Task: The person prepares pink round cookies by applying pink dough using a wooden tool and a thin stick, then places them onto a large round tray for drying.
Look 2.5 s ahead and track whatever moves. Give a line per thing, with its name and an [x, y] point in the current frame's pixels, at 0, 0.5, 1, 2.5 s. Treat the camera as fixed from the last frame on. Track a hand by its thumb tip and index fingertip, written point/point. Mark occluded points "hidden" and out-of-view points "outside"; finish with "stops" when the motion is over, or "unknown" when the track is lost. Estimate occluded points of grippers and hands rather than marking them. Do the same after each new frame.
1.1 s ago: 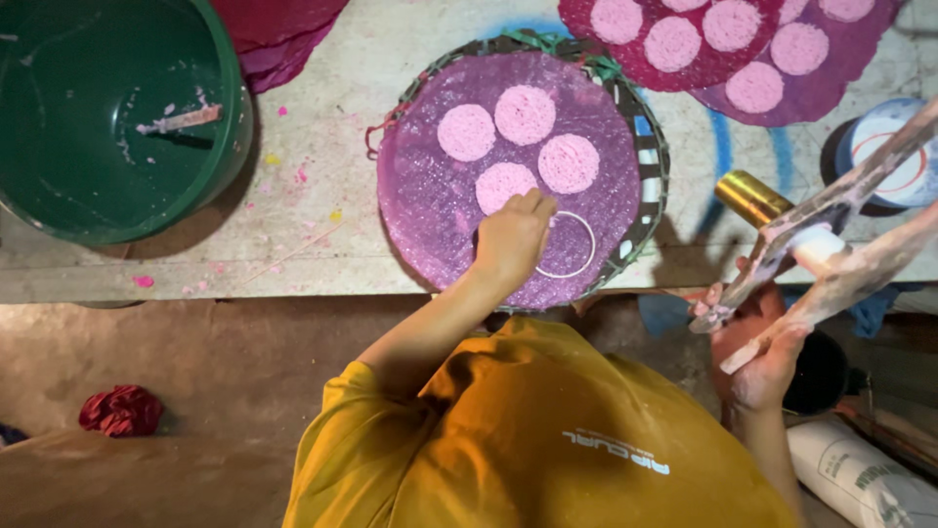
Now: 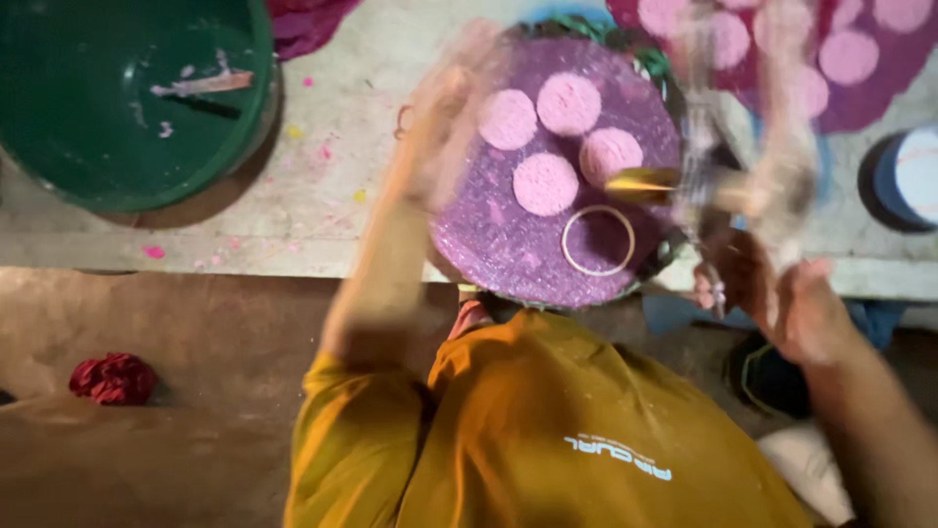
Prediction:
wooden dough press with brass nozzle: [740, 183] [636, 174] [631, 175] [706, 147]
left hand: [448, 64]/[452, 18] [488, 73]/[523, 99] [497, 93]/[520, 113] [586, 208]/[580, 127]
right hand: [821, 264]/[708, 243] [713, 186]/[714, 251] [677, 190]/[703, 231] [783, 225]/[721, 227]

